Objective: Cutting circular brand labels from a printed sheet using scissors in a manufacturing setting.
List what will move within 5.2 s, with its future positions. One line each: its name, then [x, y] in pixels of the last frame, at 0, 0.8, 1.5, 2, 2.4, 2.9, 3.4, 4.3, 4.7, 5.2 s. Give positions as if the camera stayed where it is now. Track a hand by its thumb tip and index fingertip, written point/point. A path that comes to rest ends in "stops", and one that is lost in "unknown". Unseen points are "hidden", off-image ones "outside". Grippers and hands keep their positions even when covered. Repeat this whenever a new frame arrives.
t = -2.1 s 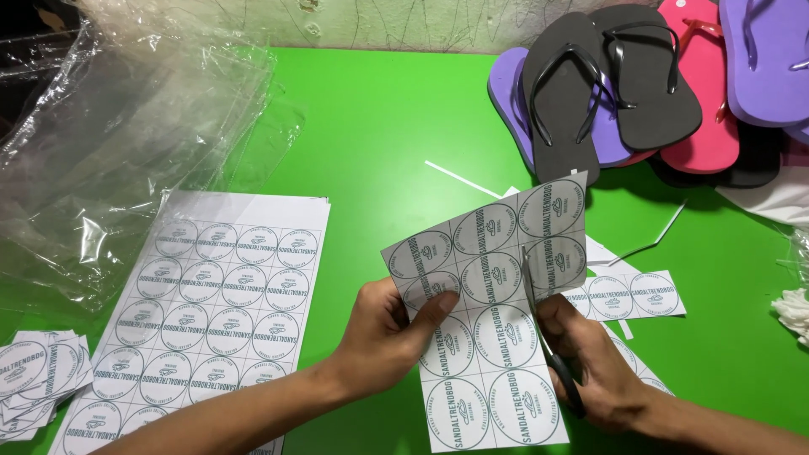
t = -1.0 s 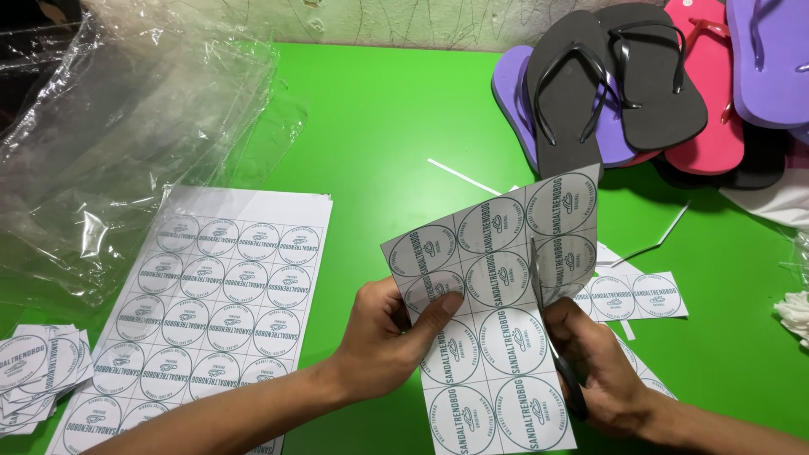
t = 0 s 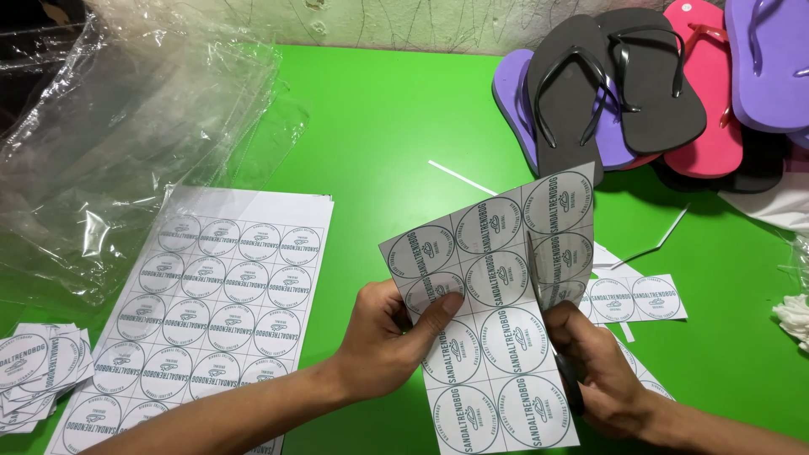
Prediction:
printed label sheet: [490, 310] [489, 308] [487, 306] [483, 307] [488, 328] [495, 337] [496, 333] [492, 330] stops
black-handled scissors: [550, 331] [547, 329] [544, 324] [539, 328] [553, 349] [562, 349] [555, 339] [549, 332] stops
left hand: [457, 301]/[451, 320] [455, 300]/[445, 320] [455, 301]/[447, 316] [442, 284]/[450, 284] [457, 303]/[462, 311] [468, 311]/[474, 320] [469, 315]/[453, 335] [466, 309]/[447, 333] [465, 308]/[440, 334] [463, 307]/[448, 332]
right hand: [537, 374]/[536, 345] [543, 368]/[533, 342] [535, 359]/[539, 345] [533, 369]/[529, 345] [549, 399]/[533, 344] [570, 396]/[521, 322] [526, 372]/[538, 337] [532, 370]/[535, 338] [541, 364]/[532, 341] [540, 359]/[539, 346]

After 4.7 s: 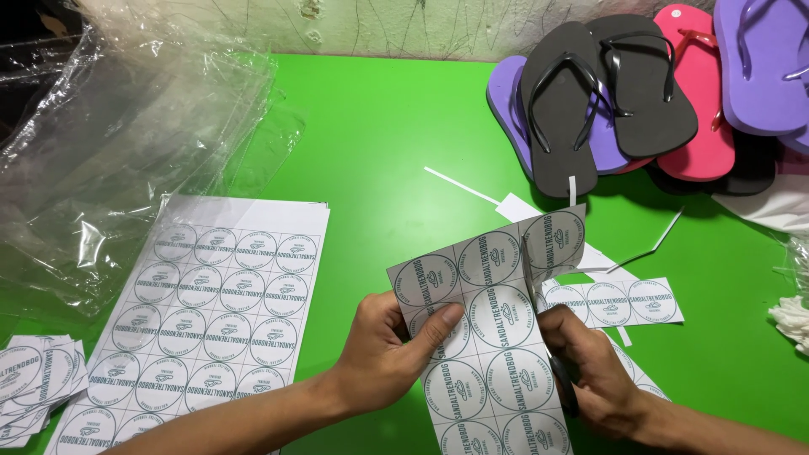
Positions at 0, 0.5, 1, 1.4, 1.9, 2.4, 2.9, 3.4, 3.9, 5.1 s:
printed label sheet: [485, 334] [484, 334] [485, 337] [491, 354] [494, 354] [492, 353] [490, 350] stops
black-handled scissors: [545, 334] [543, 333] [544, 335] [552, 344] [558, 345] [555, 342] [551, 337] [550, 335] [547, 332] [546, 329]
left hand: [459, 315]/[434, 341] [458, 313]/[443, 338] [457, 316]/[449, 337] [468, 332]/[431, 358] [473, 341]/[449, 363] [472, 337]/[428, 364] [469, 335]/[434, 363] [469, 333]/[423, 361] [468, 331]/[432, 358] [468, 330]/[436, 355]
right hand: [537, 369]/[529, 346] [536, 364]/[535, 351] [531, 372]/[525, 343] [542, 383]/[527, 333] [529, 382]/[518, 317] [527, 381]/[529, 331] [525, 382]/[525, 333] [535, 378]/[530, 341] [535, 366]/[534, 343] [536, 367]/[530, 341]

